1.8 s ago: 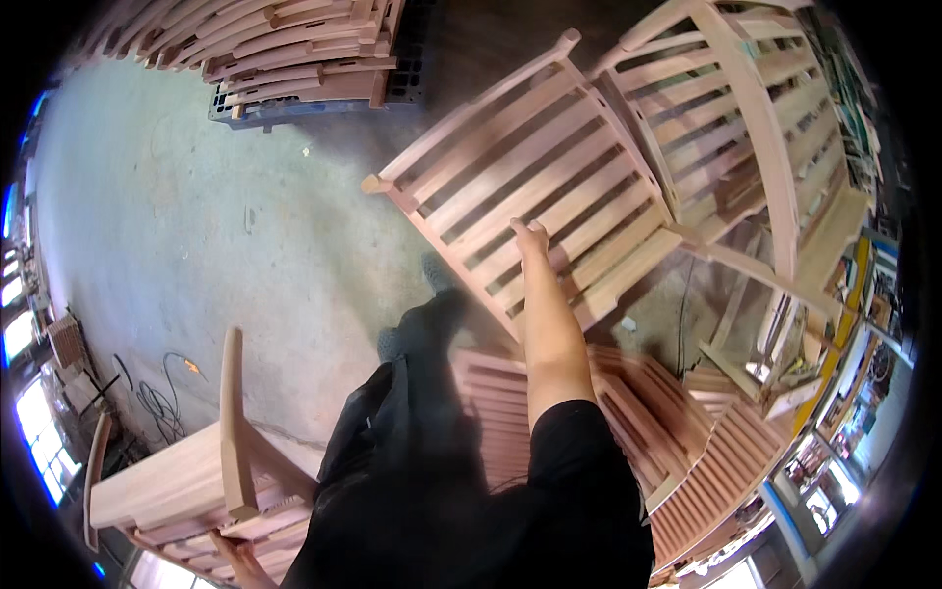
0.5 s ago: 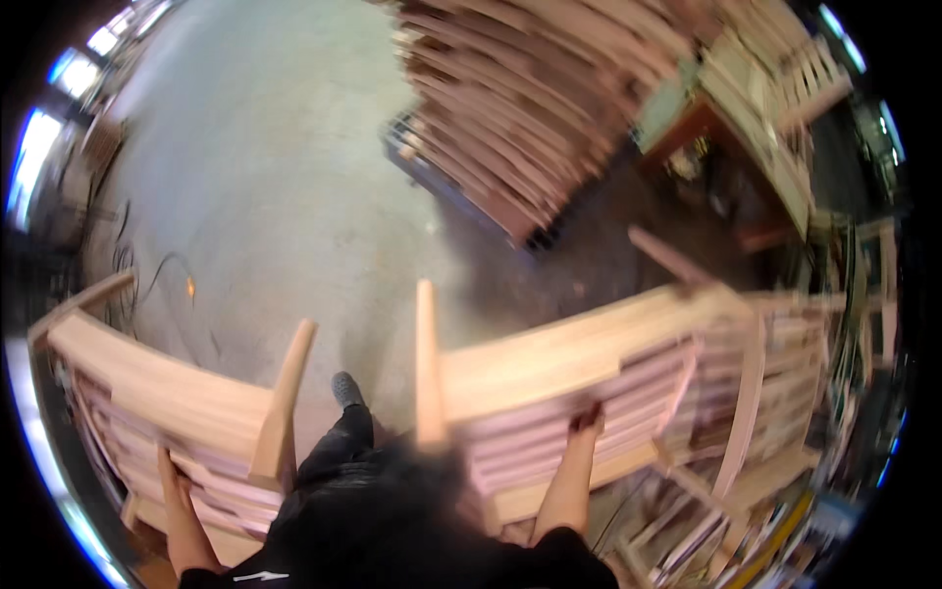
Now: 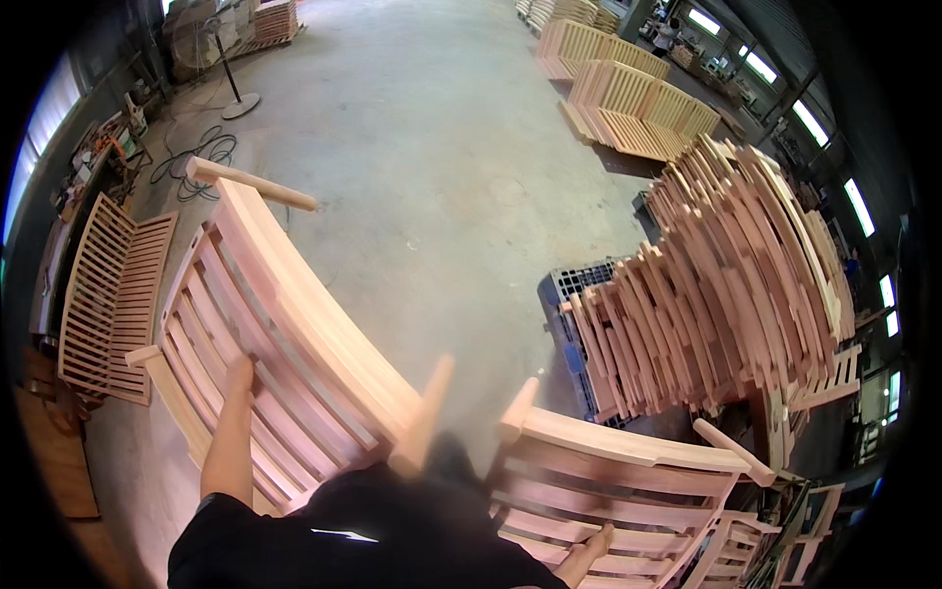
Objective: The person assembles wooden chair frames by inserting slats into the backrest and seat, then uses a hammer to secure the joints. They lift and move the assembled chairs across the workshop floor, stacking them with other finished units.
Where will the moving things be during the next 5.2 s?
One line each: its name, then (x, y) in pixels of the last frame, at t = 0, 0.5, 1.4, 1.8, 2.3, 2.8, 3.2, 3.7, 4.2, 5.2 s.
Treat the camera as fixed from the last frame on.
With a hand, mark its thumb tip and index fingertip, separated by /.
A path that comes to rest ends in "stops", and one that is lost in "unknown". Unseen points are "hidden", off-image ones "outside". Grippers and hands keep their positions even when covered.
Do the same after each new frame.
slatted wooden chair frame: (272, 353) (244, 274) (269, 134) (290, 83) (307, 46) (329, 18) (337, 4) outside outside outside
slatted wooden chair frame: (611, 508) (557, 390) (501, 144) (481, 92) (462, 48) (448, 21) (444, 10) outside outside outside
left hand: (252, 355)/(256, 359) (225, 274)/(228, 282) (256, 123)/(260, 134) (279, 77)/(283, 84) (298, 43)/(300, 46) (324, 15)/(325, 18) (332, 1)/(331, 5) outside outside outside
right hand: (614, 518)/(608, 517) (561, 410)/(559, 414) (514, 141)/(512, 147) (495, 89)/(489, 91) (471, 45)/(469, 46) (458, 17)/(456, 19) (449, 7)/(446, 10) outside outside outside

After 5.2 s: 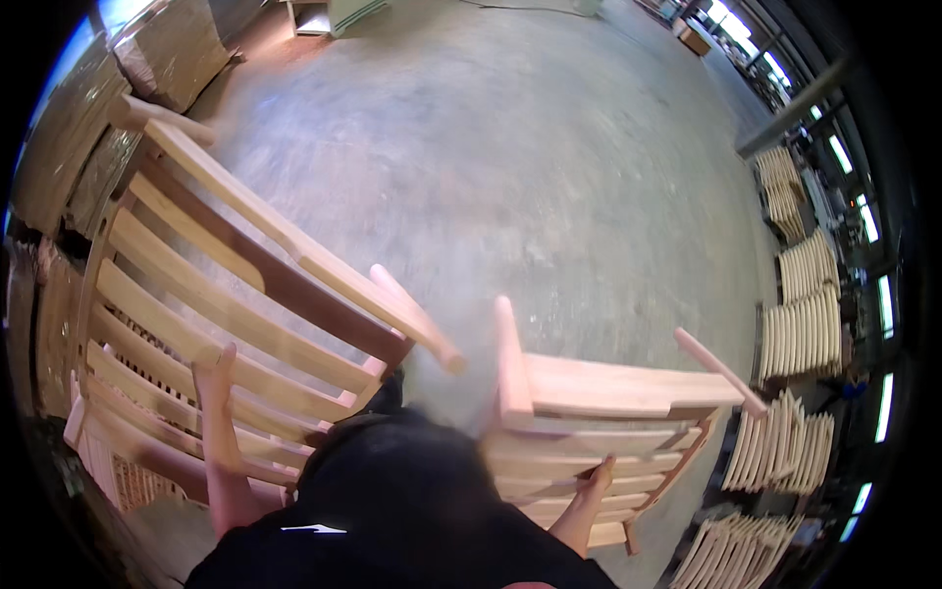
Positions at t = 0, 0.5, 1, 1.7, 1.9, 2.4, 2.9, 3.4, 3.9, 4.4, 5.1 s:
slatted wooden chair frame: (235, 317) (308, 122) (391, 39) outside outside outside outside outside outside outside outside
slatted wooden chair frame: (596, 449) (624, 292) (616, 176) (611, 84) (608, 79) (603, 54) (601, 40) (600, 45) (602, 43) (600, 36) (610, 39)
left hand: (229, 347)/(220, 340) (312, 120)/(304, 129) (391, 40)/(387, 42) outside outside outside outside outside outside outside outside
right hand: (617, 454)/(602, 451) (639, 302)/(627, 309) (632, 182)/(618, 183) (623, 87)/(616, 90) (618, 80)/(611, 83) (605, 53)/(600, 57) (607, 37)/(605, 42) (606, 44)/(603, 46) (607, 40)/(604, 46) (605, 37)/(601, 36) (610, 36)/(608, 43)

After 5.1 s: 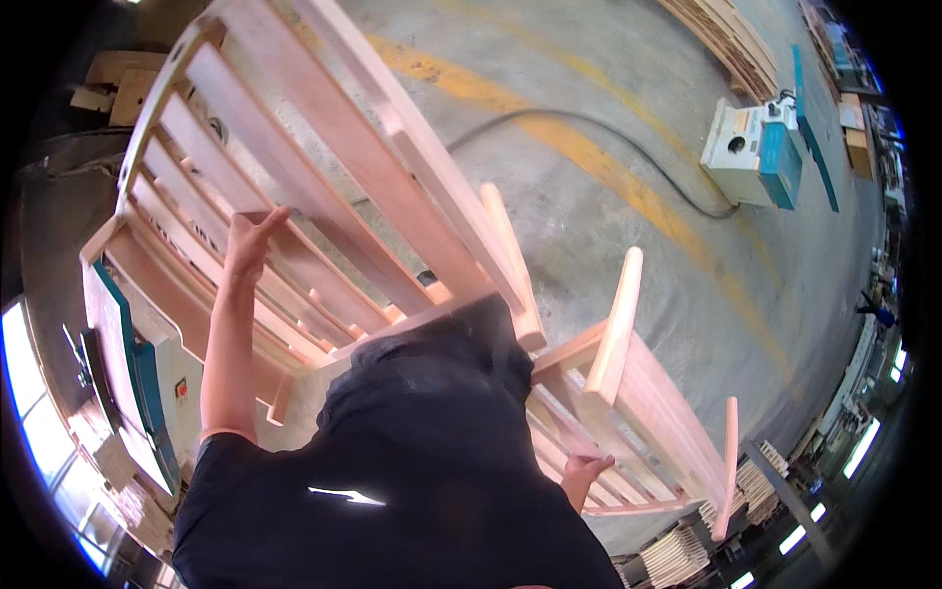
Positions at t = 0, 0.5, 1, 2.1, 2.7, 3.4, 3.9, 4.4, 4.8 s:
slatted wooden chair frame: (302, 206) (360, 206) (408, 188) (419, 169) stops
slatted wooden chair frame: (626, 434) (637, 482) (605, 494) (588, 496) (625, 478) (635, 435) (642, 430) (642, 423) (641, 417)
left hand: (284, 212)/(282, 220) (364, 197)/(350, 196) (409, 184)/(395, 180) (416, 206)/(403, 192) (394, 345)/(372, 337) (384, 402)/(365, 396) (405, 399)/(388, 388) (399, 388)/(387, 381) (400, 348)/(396, 348)
right hand: (610, 457)/(606, 443) (609, 492)/(601, 484) (609, 485)/(601, 479) (605, 494)/(597, 484) (616, 499)/(611, 486) (631, 463)/(621, 450) (640, 458)/(631, 443) (646, 446)/(627, 430) (654, 425)/(641, 413)

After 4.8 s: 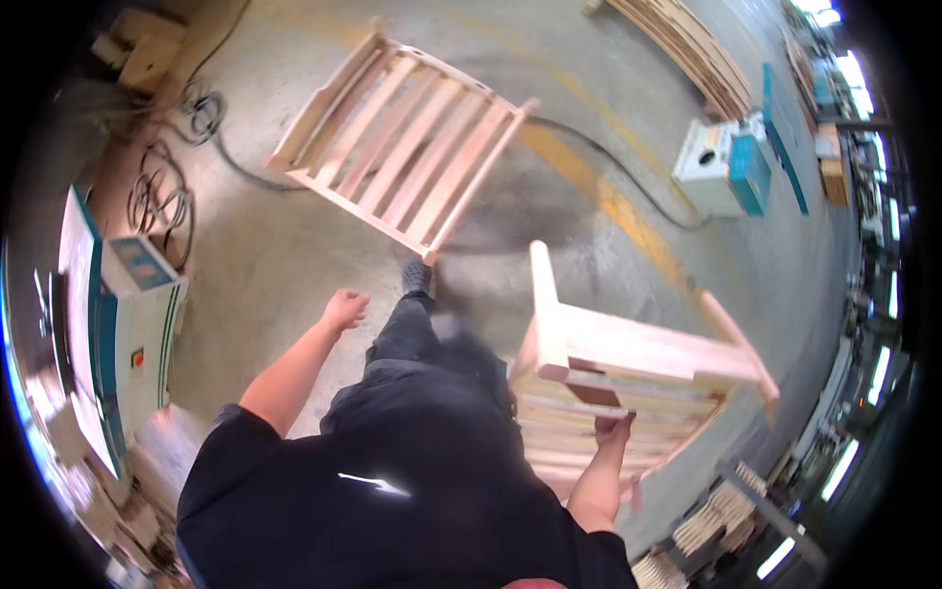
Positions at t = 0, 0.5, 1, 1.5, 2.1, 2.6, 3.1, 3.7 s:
slatted wooden chair frame: (400, 147) (400, 147) (400, 147) (400, 147) (400, 147) (400, 147) (403, 153) (371, 134)
slatted wooden chair frame: (618, 405) (599, 342) (610, 295) (570, 237) (546, 221) (540, 220) (560, 225) (560, 225)
left hand: (369, 298)/(364, 303) (519, 323)/(524, 330) (486, 318)/(489, 320) (448, 287)/(456, 294) (404, 259)/(414, 265) (440, 257)/(433, 253) (314, 203)/(279, 205) (274, 148)/(274, 147)
right hand: (633, 410)/(618, 399) (622, 336)/(619, 336) (603, 284)/(607, 287) (571, 251)/(578, 256) (539, 231)/(543, 236) (542, 233)/(546, 235) (483, 195)/(498, 201) (487, 182)/(498, 188)

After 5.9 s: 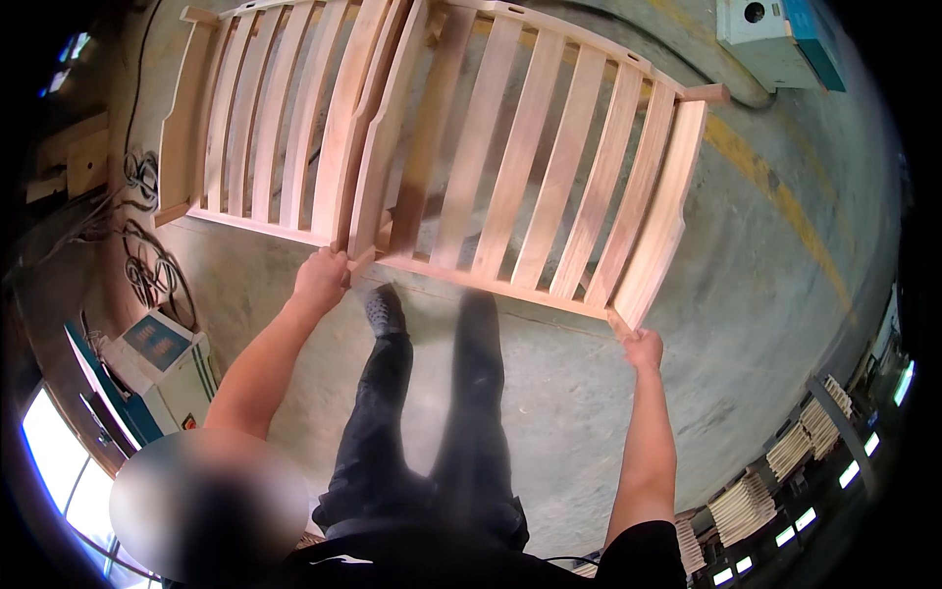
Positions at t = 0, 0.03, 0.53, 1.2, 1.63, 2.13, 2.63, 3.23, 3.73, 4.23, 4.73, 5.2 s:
slatted wooden chair frame: (530, 162) (533, 164) (532, 167) (526, 164) (535, 167) (551, 161) (551, 161) (551, 161) hidden hidden hidden hidden
left hand: (343, 281)/(341, 263) (344, 281)/(342, 263) (344, 281)/(340, 262) (359, 264)/(348, 262) (361, 278)/(341, 244) (308, 401)/(298, 383) (382, 498)/(389, 499) (438, 547)/(440, 544) (439, 562)/(442, 559) (439, 556)/(441, 556) outside/(408, 588) (400, 576)/(403, 574)
right hand: (629, 336)/(631, 334) (629, 336)/(632, 334) (631, 334)/(634, 337) (620, 322)/(633, 330) (624, 335)/(648, 326) (504, 434)/(522, 416) (452, 430)/(458, 414) (436, 512)/(442, 503) (366, 507)/(364, 501) (351, 551)/(350, 548) (345, 551)/(345, 549) (349, 567)/(349, 566)

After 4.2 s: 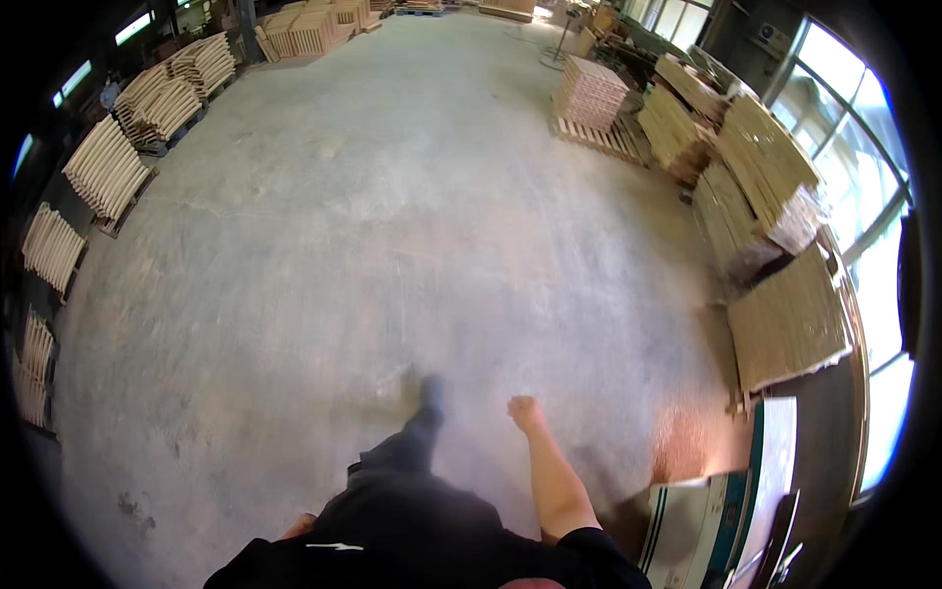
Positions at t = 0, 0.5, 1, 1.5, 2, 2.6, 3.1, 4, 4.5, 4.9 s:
left hand: (326, 520)/(324, 526) (387, 215)/(382, 219) (409, 226)/(401, 236) (432, 84)/(431, 88) (428, 88)/(426, 91) (440, 27)/(438, 30) (430, 44)/(428, 46) (434, 21)/(434, 21) (443, 4)/(441, 5) (443, 9)/(441, 10)
right hand: (512, 409)/(515, 404) (529, 345)/(529, 348) (524, 166)/(524, 168) (513, 131)/(513, 135) (494, 64)/(493, 67) (483, 56)/(484, 59) (477, 19)/(478, 20) stops

